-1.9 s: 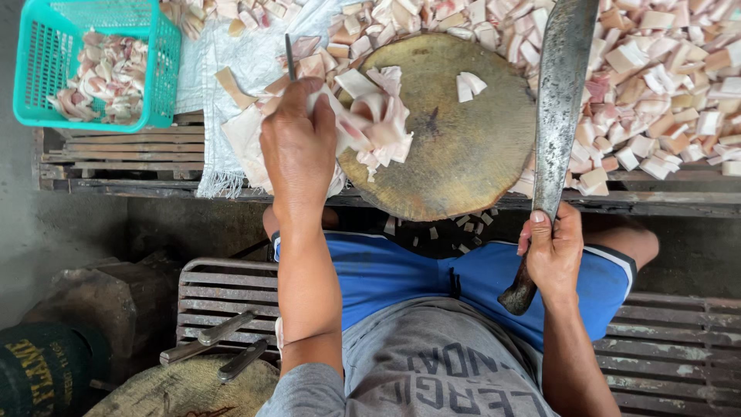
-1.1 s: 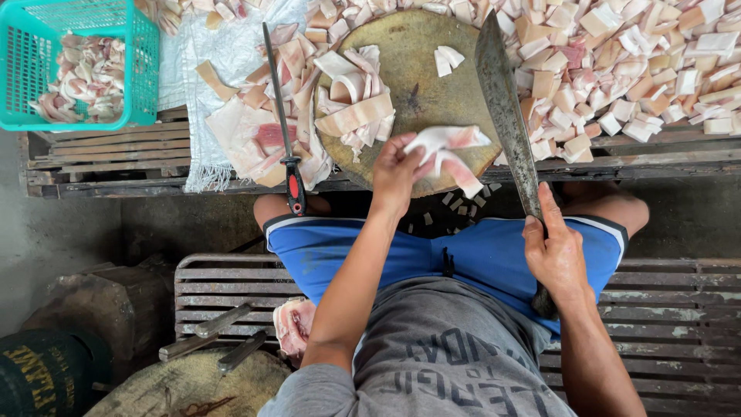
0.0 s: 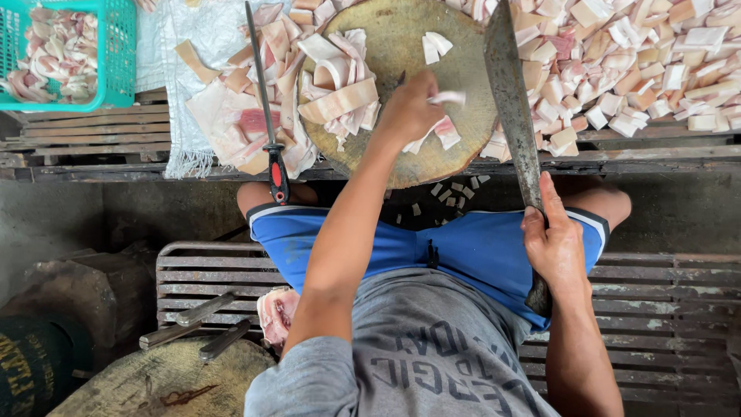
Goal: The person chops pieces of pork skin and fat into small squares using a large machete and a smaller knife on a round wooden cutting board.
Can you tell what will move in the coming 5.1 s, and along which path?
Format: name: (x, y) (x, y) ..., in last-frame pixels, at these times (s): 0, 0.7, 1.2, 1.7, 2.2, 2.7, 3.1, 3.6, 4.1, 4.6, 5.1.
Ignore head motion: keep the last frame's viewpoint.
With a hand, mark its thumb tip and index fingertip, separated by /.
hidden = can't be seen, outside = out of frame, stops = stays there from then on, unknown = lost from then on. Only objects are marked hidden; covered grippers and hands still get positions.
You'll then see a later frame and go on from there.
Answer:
large steel machete: (520, 145) (443, 173) (426, 182) (498, 155) (566, 133) (523, 139) (466, 165) (468, 168) (593, 136) (601, 142) (559, 139)
white pork skin strip with a pink end: (438, 125) (358, 152) (336, 172) (437, 141) (433, 162) (427, 165) (425, 165) (427, 162) stops
pork skin strip with a pink streak: (445, 98) (391, 125) (356, 121) (423, 78) stops
left hand: (436, 109)/(430, 96) (351, 146)/(340, 140) (350, 159)/(344, 156) (427, 137)/(418, 125) (406, 176)/(405, 168) (404, 173)/(406, 164) (405, 176)/(406, 164) (410, 171)/(407, 166) (412, 169)/(411, 164) (415, 166)/(412, 165) (423, 164)/(420, 152)
right hand: (531, 213)/(546, 174) (501, 235)/(485, 201) (493, 228)/(461, 195) (525, 221)/(526, 186) (564, 222)/(591, 196) (547, 231)/(560, 192) (509, 245)/(504, 208) (500, 235)/(494, 200) (549, 236)/(552, 225) (543, 240)/(556, 208) (560, 234)/(583, 201)

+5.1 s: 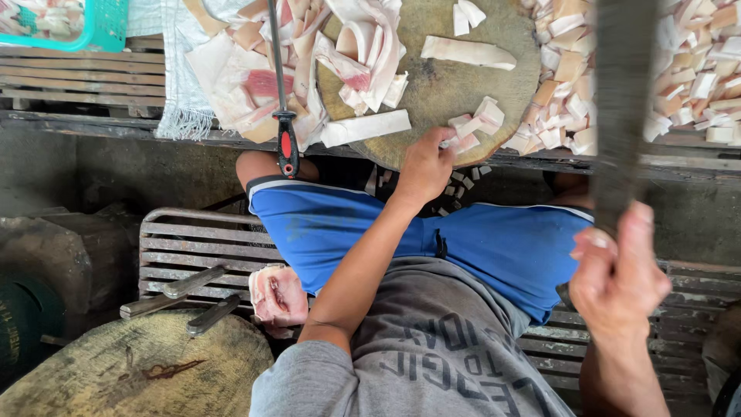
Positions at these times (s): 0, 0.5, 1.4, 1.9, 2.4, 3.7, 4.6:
large steel machete: (619, 133) (520, 148) (527, 144) (539, 141) (620, 95) (610, 136) (503, 145)
white pork skin strip with a pink end: (462, 140) (470, 140) (483, 118) (483, 118) hidden hidden hidden
pork skin strip with a pink streak: (468, 52) (468, 52) (468, 52) (468, 52) (509, 8) (494, 137) (472, 144)
left hand: (452, 147)/(450, 134) (449, 149)/(459, 134) (413, 113)/(413, 102) (425, 105)/(441, 74) (467, 67)/(471, 19) (465, 155)/(455, 142) (446, 154)/(445, 144)
right hand: (603, 234)/(639, 202) (535, 234)/(549, 205) (549, 232)/(560, 195) (563, 234)/(578, 197) (632, 180)/(647, 148) (607, 234)/(640, 196) (539, 231)/(542, 192)

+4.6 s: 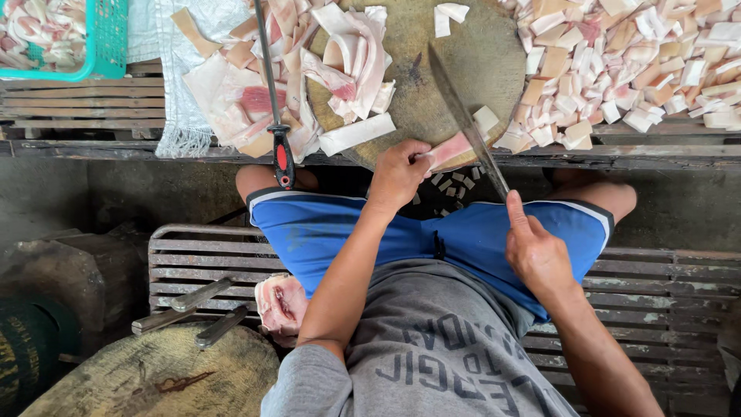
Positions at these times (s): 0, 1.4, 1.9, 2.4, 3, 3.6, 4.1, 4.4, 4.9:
large steel machete: (479, 148) (494, 146) (526, 114) (533, 135) (525, 128) (534, 120) (501, 132) (511, 131) (609, 129)
pork skin strip with a pink streak: (449, 149) (457, 129) hidden hidden hidden hidden hidden hidden hidden
tan and white pork skin strip: (357, 134) (353, 137) (369, 145) (471, 142) (451, 150) (446, 149) stops
left hand: (427, 160)/(426, 151) (359, 153)/(338, 136) (383, 155)/(359, 139) (453, 170)/(447, 133) (423, 165)/(420, 151) (426, 161)/(422, 149) (430, 158)/(421, 152) (435, 152)/(425, 149) (432, 156)/(426, 147)
right hand: (521, 229)/(519, 192) (518, 233)/(529, 199) (551, 186)/(557, 153) (555, 212)/(566, 173) (550, 224)/(560, 183) (555, 221)/(571, 186) (532, 223)/(540, 184) (524, 228)/(530, 203) (567, 230)/(610, 213)

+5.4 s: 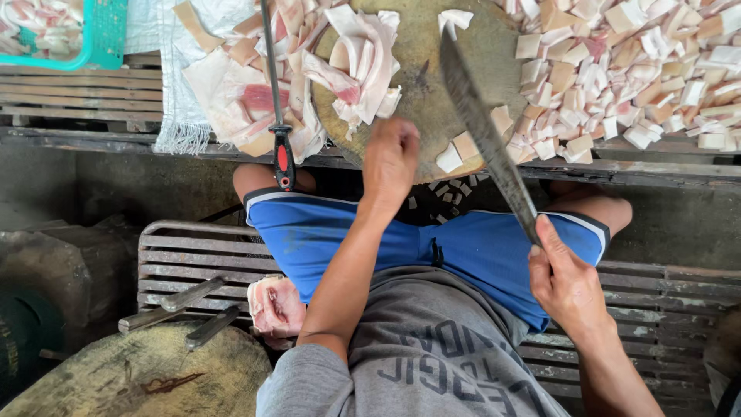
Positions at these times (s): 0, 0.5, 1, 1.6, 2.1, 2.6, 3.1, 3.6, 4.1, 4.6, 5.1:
large steel machete: (498, 160) (552, 84) (544, 94) (561, 114) (532, 144) (511, 146) (508, 136) (512, 140) (580, 137) (511, 158) (533, 126)
white pork fat strip: hidden (372, 48) (364, 55) (390, 16) (481, 147) (475, 151) (481, 142) (487, 140) (484, 142) (481, 142) hidden
long tan pork skin strip: hidden hidden (385, 49) (432, 81) (432, 81) (432, 81) (432, 81) (432, 81) (432, 81) (432, 81) (458, 115)
left hand: (410, 136)/(411, 135) (383, 88)/(350, 59) (382, 74)/(368, 69) (409, 33)/(379, 11) (469, 161)/(458, 143) (457, 151)/(454, 138) (464, 151)/(459, 140) (474, 146)/(466, 139) (473, 153)/(458, 146) (442, 125)/(412, 106) (426, 159)/(428, 136)
right hand: (533, 251)/(540, 215) (581, 159)/(584, 124) (562, 164)/(570, 129) (564, 190)/(580, 153) (550, 225)/(561, 188) (538, 228)/(543, 189) (536, 224)/(538, 184) (541, 226)/(552, 191) (562, 230)/(588, 204) (538, 250)/(550, 212) (555, 207)/(568, 170)

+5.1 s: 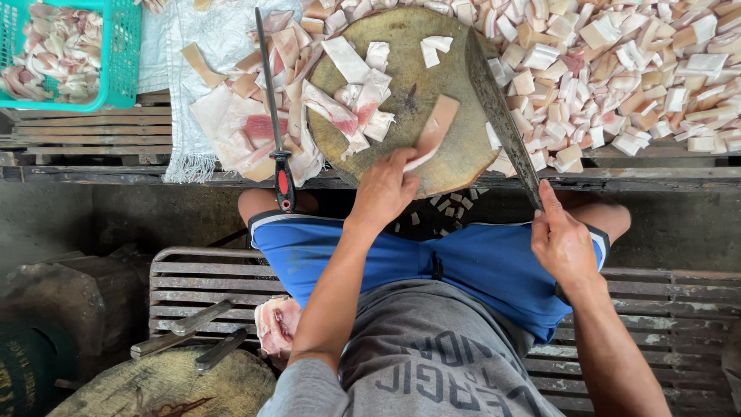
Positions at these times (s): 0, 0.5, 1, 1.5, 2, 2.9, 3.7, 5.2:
large steel machete: (511, 139) (510, 149) (524, 147) (613, 137) (562, 136) (480, 157) (594, 146) (474, 167)
long tan pork skin strip: (432, 133) (427, 169) (467, 159) (441, 166) (446, 165) (440, 168) (440, 164) (441, 161)
left hand: (410, 175)/(410, 153) (398, 195)/(409, 169) (439, 181)/(461, 143) (421, 197)/(413, 164) (421, 193)/(414, 163) (424, 191)/(416, 167) (431, 185)/(421, 164) (367, 136)/(343, 104)
right hand: (538, 216)/(547, 180) (535, 222)/(540, 185) (537, 221)/(550, 185) (593, 235)/(623, 211) (574, 242)/(596, 208) (523, 239)/(518, 202) (549, 245)/(578, 216) (504, 254)/(514, 217)

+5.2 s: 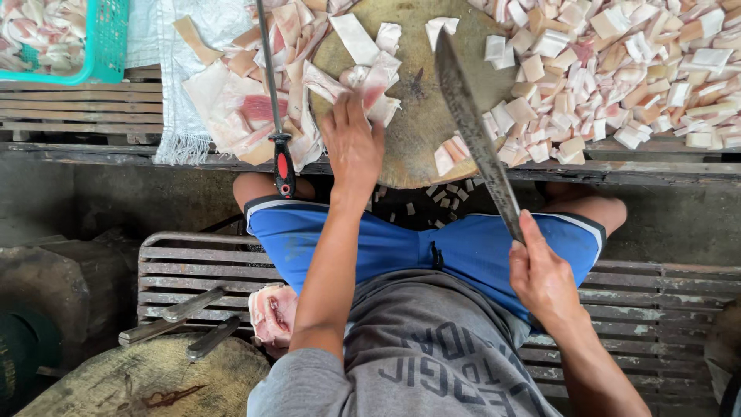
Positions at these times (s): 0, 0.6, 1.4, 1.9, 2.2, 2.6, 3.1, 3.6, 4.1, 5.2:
large steel machete: (486, 160) (513, 120) (528, 137) (494, 157) (616, 138) (531, 133) (504, 144) (479, 159) (463, 169) (518, 113)
pork fat strip with a red patch: (376, 83) (371, 84) (462, 154) (454, 162) (465, 156) (455, 159) (453, 160) (453, 160) (455, 158) hidden
flat white pork fat strip: (355, 41) (355, 41) (355, 41) (355, 41) (355, 41) (355, 41) (355, 41) (355, 41) (355, 41) outside
left hand: (377, 125)/(355, 92) (376, 97)/(363, 92) (446, 161)/(447, 149) (434, 164)/(437, 152) (444, 164)/(440, 151) (438, 162)/(435, 158) (439, 159)/(436, 158) (438, 158)/(435, 157) (416, 156)/(412, 159) (412, 40)/outside
right hand: (514, 249)/(526, 211) (556, 189)/(555, 158) (552, 214)/(563, 177) (532, 233)/(534, 197) (587, 231)/(619, 204) (562, 233)/(575, 198) (540, 234)/(546, 198) (522, 240)/(521, 205) (514, 246)/(514, 212) (558, 182)/(559, 152)

